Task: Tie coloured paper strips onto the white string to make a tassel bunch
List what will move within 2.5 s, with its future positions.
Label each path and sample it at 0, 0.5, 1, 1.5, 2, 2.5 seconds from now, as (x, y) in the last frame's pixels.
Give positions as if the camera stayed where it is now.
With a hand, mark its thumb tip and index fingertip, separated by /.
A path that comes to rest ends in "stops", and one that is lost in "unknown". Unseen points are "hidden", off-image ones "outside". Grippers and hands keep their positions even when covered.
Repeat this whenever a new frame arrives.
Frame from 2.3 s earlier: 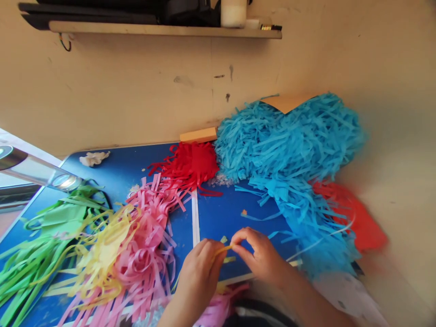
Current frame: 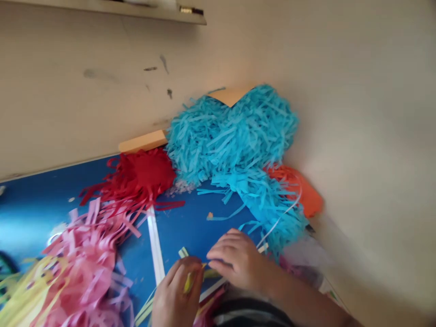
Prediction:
yellow paper tassel: (191, 280) (195, 285) (200, 291) outside (167, 326) (171, 323)
white string: (281, 218) (278, 214) (262, 211) (180, 238) (179, 266) (180, 267)
right hand: (214, 256)/(212, 254) (300, 180)/(301, 184) (261, 203)/(260, 208) (181, 250)/(190, 253) (186, 264)/(191, 272) (189, 265)/(192, 273)

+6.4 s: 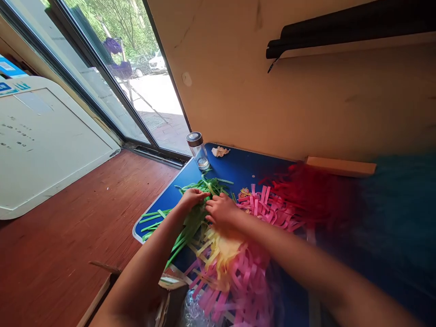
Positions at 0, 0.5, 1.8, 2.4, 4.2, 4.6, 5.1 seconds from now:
light green fringed paper sheet: (196, 209) (195, 205) (117, 155) (183, 112) outside outside outside
left hand: (206, 192)/(206, 193) (205, 199)/(201, 200) (86, 124)/(91, 136) outside/(230, 26) unknown
right hand: (207, 216)/(208, 211) (208, 224)/(203, 209) (209, 226)/(210, 220) (202, 252)/(198, 227) outside outside outside

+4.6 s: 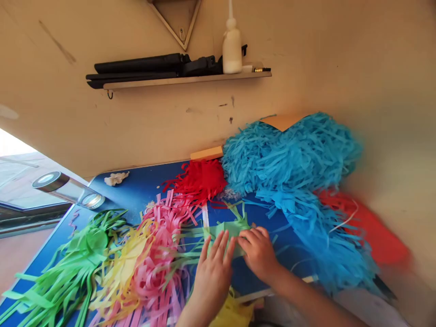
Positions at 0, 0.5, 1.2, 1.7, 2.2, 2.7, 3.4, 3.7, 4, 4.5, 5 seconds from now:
light green fringed paper sheet: (228, 236) (240, 235) (233, 243) (232, 241) (236, 239) (234, 237) (230, 236) (230, 235) (231, 233) (226, 233) (231, 232)
left hand: (227, 267)/(233, 246) (227, 253)/(234, 244) (220, 243)/(220, 247) (219, 237)/(215, 244) (219, 241)/(223, 239) (223, 250)/(227, 245) (220, 236)/(217, 244) (219, 236)/(215, 240) (221, 239)/(225, 241) (223, 236)/(226, 239) (218, 236)/(216, 240)
right hand: (244, 242)/(234, 241) (286, 228)/(276, 211) (241, 237)/(248, 244) (242, 232)/(247, 238) (249, 227)/(251, 225) (250, 237)/(240, 235) (239, 227)/(243, 231) (239, 226)/(244, 227) (238, 233)/(239, 232) (235, 235)/(235, 234) (243, 226)/(246, 228)

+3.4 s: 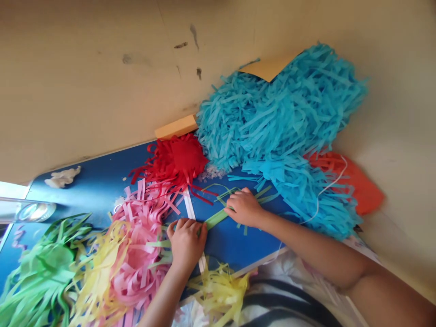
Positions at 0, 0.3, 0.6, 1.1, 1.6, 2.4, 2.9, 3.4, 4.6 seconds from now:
left hand: (205, 222)/(203, 231) (205, 222)/(201, 226) (206, 226)/(211, 226) (208, 223)/(212, 224) (203, 223)/(202, 226) (206, 221)/(214, 222) (211, 218)/(214, 219) (204, 228)/(205, 229) (212, 226)/(218, 225)
right hand: (225, 208)/(231, 210) (226, 206)/(231, 205) (225, 215)/(226, 214) (221, 217)/(222, 216) (229, 205)/(233, 207) (219, 210)/(223, 212) (216, 214)/(218, 213) (233, 209)/(235, 211) (221, 220)/(225, 222)

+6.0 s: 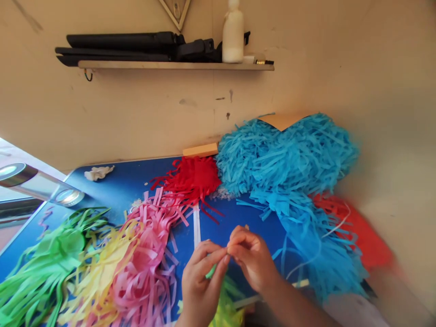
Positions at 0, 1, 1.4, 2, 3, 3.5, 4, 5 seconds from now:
white string: (324, 237) (324, 237) (324, 237) (324, 237) (324, 237) (316, 235) (326, 241) (262, 248)
light green fringed paper sheet: (219, 275) (223, 270) (231, 270) (224, 267) (241, 260) (245, 268) (250, 275) (235, 286)
left hand: (226, 257)/(233, 254) (223, 248)/(225, 250) (232, 255)/(236, 256) (237, 265)/(234, 268) (246, 260)/(247, 261) unknown
right hand: (228, 247)/(230, 251) (229, 245)/(227, 242) (238, 249)/(241, 247) (239, 259)/(238, 257) (252, 255)/(250, 260) (355, 198)/(354, 204) (335, 207)/(321, 209) (246, 258)/(242, 268)

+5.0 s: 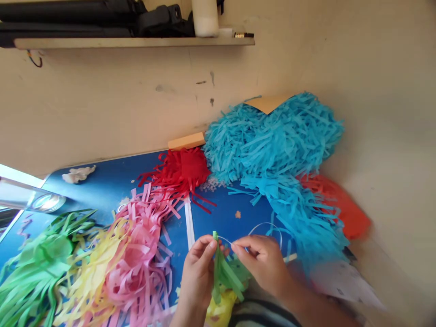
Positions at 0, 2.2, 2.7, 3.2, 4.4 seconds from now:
white string: (251, 232) (290, 191) stops
right hand: (234, 244)/(231, 253) (356, 193)/(356, 195) (370, 187)/(369, 192) (369, 193)/(361, 194) (362, 206)/(367, 197)

